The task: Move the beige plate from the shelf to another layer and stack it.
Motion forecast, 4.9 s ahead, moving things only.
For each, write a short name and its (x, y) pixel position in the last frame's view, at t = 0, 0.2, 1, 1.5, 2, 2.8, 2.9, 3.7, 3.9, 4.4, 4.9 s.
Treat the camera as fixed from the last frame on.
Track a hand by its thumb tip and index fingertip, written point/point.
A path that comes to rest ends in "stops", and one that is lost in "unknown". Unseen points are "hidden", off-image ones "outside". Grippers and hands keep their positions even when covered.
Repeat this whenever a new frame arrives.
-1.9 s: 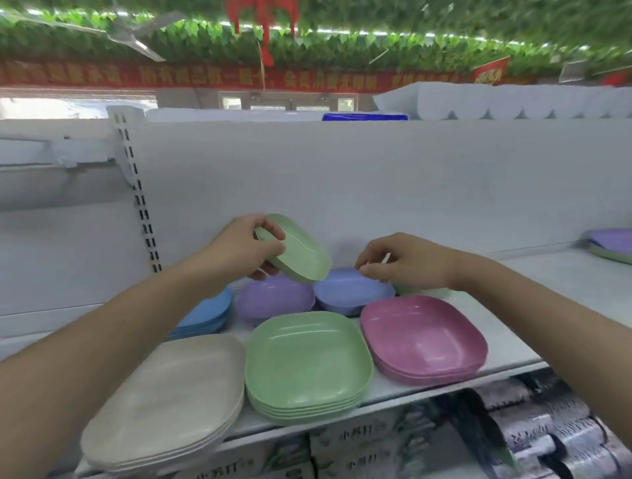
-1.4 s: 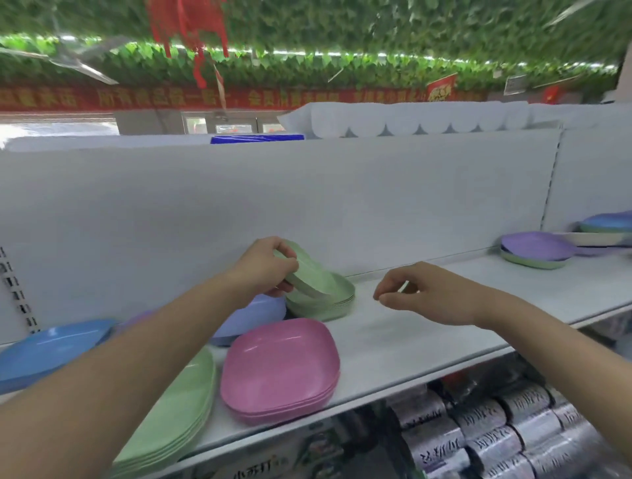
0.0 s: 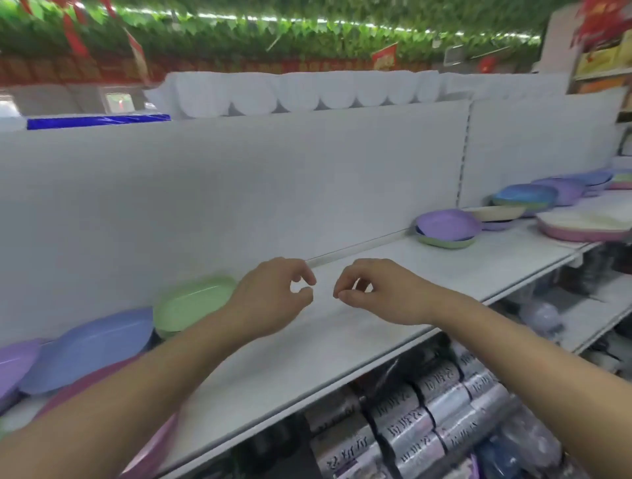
beige plastic plate: (583, 220) (583, 220) (583, 220) (589, 221) (589, 208) (547, 218) (557, 213) (571, 278) (628, 376) hidden hidden
beige plastic plate: (494, 212) (494, 212) (494, 212) (494, 212) (502, 207) (513, 194) (519, 188) (510, 223) (495, 273) outside outside
left hand: (311, 287)/(317, 282) (419, 278)/(424, 275) (589, 241)/(591, 233) (591, 229)/(586, 233) (590, 210)/(585, 211) (551, 229)/(543, 221) (566, 224)/(552, 218) (595, 296)/(545, 292) outside/(576, 401) unknown
right hand: (340, 292)/(336, 296) (456, 292)/(449, 294) outside (580, 194)/(579, 198) (520, 206)/(525, 214) (533, 184)/(538, 185) (541, 188)/(548, 181) (545, 220)/(537, 215) (539, 266)/(531, 259) outside outside

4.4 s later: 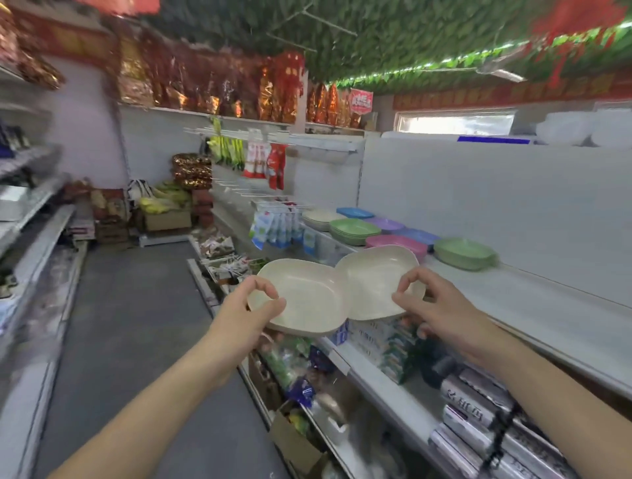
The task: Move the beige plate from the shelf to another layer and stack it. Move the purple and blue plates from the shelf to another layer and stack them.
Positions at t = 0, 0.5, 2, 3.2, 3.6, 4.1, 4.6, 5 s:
beige plastic plate: (300, 296) (286, 236) (300, 194) (312, 208) (314, 210) (314, 210) hidden hidden
beige plastic plate: (378, 282) (337, 242) (326, 216) hidden hidden hidden hidden hidden
left hand: (283, 299)/(275, 300) (270, 244)/(274, 238) (297, 194)/(299, 192) (303, 205)/(312, 205) (300, 215)/(307, 215) (307, 227)/(319, 228) (467, 405)/(509, 415) outside
right hand: (391, 294)/(400, 294) (347, 250)/(342, 242) (316, 204)/(340, 201) (307, 210)/(314, 210) (303, 212)/(308, 212) (312, 240)/(321, 239) (494, 428)/(517, 430) outside

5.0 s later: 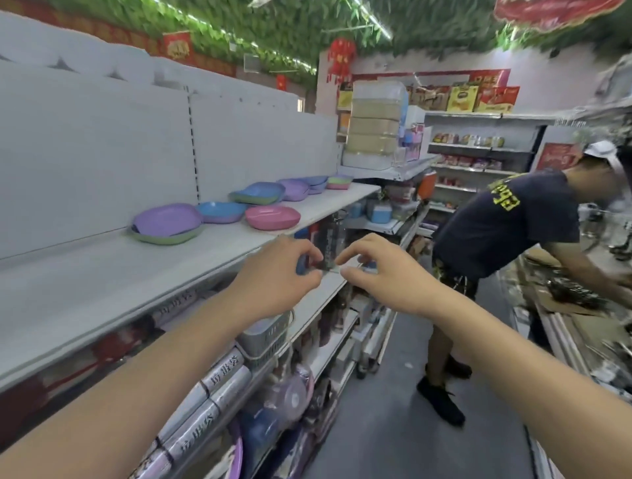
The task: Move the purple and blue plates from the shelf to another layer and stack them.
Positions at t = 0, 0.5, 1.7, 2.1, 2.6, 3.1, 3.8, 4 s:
periwinkle blue plastic plate: (312, 180) (312, 180) (312, 180) (313, 168) (314, 173) (307, 177) (303, 170) (305, 171)
left hand: (322, 272)/(324, 260) (311, 233)/(312, 223) (321, 179)/(317, 175) (317, 162)/(320, 165) (318, 169)/(318, 168) (312, 175)/(315, 173) stops
right hand: (341, 269)/(336, 265) (333, 230)/(330, 229) (339, 181)/(337, 181) (332, 179)/(331, 179) (326, 175)/(327, 177) (323, 177)/(320, 179) (325, 174)/(325, 175) (326, 177)/(328, 173)

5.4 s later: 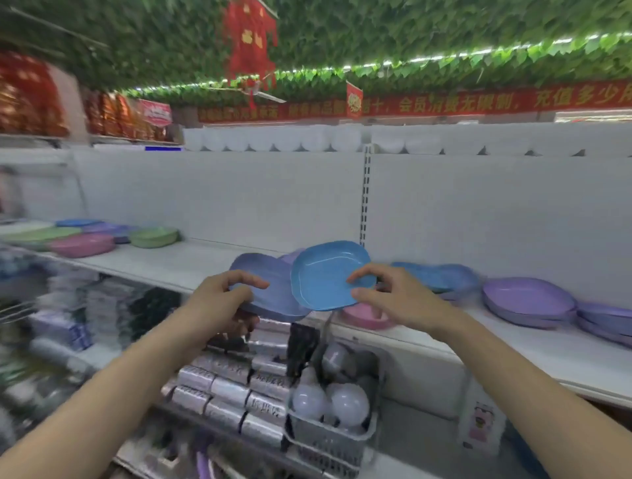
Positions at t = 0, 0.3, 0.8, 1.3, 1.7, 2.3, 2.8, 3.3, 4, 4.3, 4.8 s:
periwinkle blue plastic plate: (269, 286) outside outside outside outside outside (2, 194) (25, 204) (43, 211) stops
bright blue plastic plate: (332, 276) (125, 286) outside outside outside (46, 214) stops
left hand: (247, 297)/(267, 291) outside/(7, 317) outside outside outside outside (25, 202)/(32, 199) (52, 208)/(61, 208) (73, 221)/(64, 218) (70, 227)/(75, 228) (82, 216)/(81, 215)
right hand: (353, 290)/(350, 283) (138, 296)/(142, 287) outside outside (11, 204)/(18, 202) (58, 215)/(78, 218) (67, 217)/(90, 214) (55, 218)/(61, 219) (61, 211)/(65, 211) stops

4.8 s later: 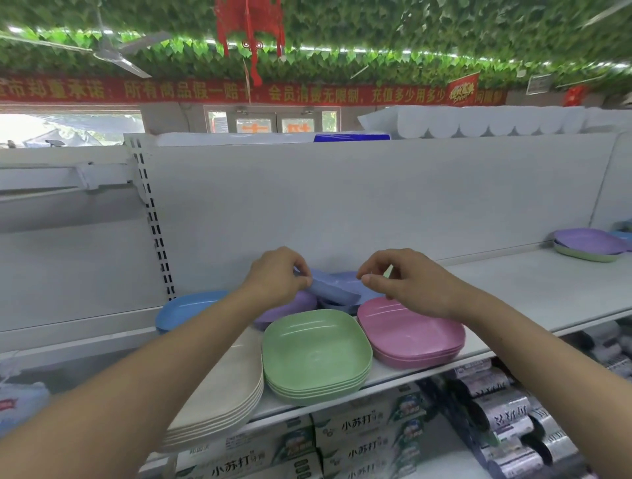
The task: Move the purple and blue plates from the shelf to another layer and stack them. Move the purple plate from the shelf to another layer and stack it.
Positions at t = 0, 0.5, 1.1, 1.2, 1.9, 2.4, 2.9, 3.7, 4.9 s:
periwinkle blue plastic plate: (328, 286) (352, 286) (361, 285) stops
left hand: (309, 279)/(309, 278) (330, 291)/(333, 293) (356, 291)/(361, 287) (379, 299)/(387, 294) outside outside outside outside outside
right hand: (365, 275)/(362, 280) (397, 269)/(393, 273) (386, 295)/(378, 292) (413, 303)/(402, 297) outside outside outside outside outside

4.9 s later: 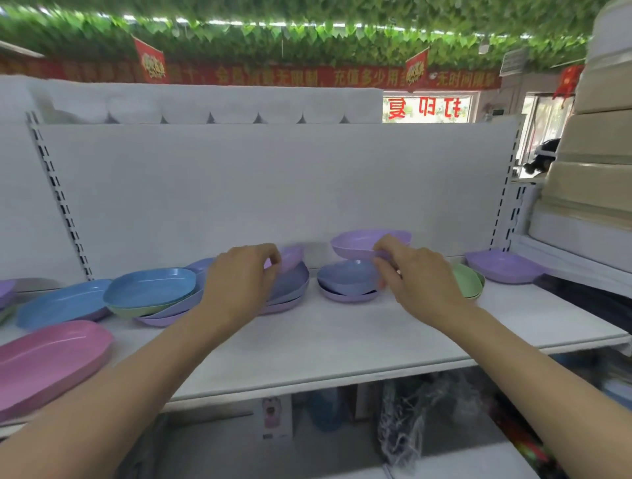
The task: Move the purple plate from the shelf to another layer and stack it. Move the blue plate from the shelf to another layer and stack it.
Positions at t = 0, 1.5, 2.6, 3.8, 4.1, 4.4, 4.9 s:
purple plastic plate: (274, 262) outside hidden outside outside outside outside
purple plastic plate: (369, 243) outside outside outside outside outside hidden
right hand: (379, 258)/(381, 259) outside outside outside outside outside outside

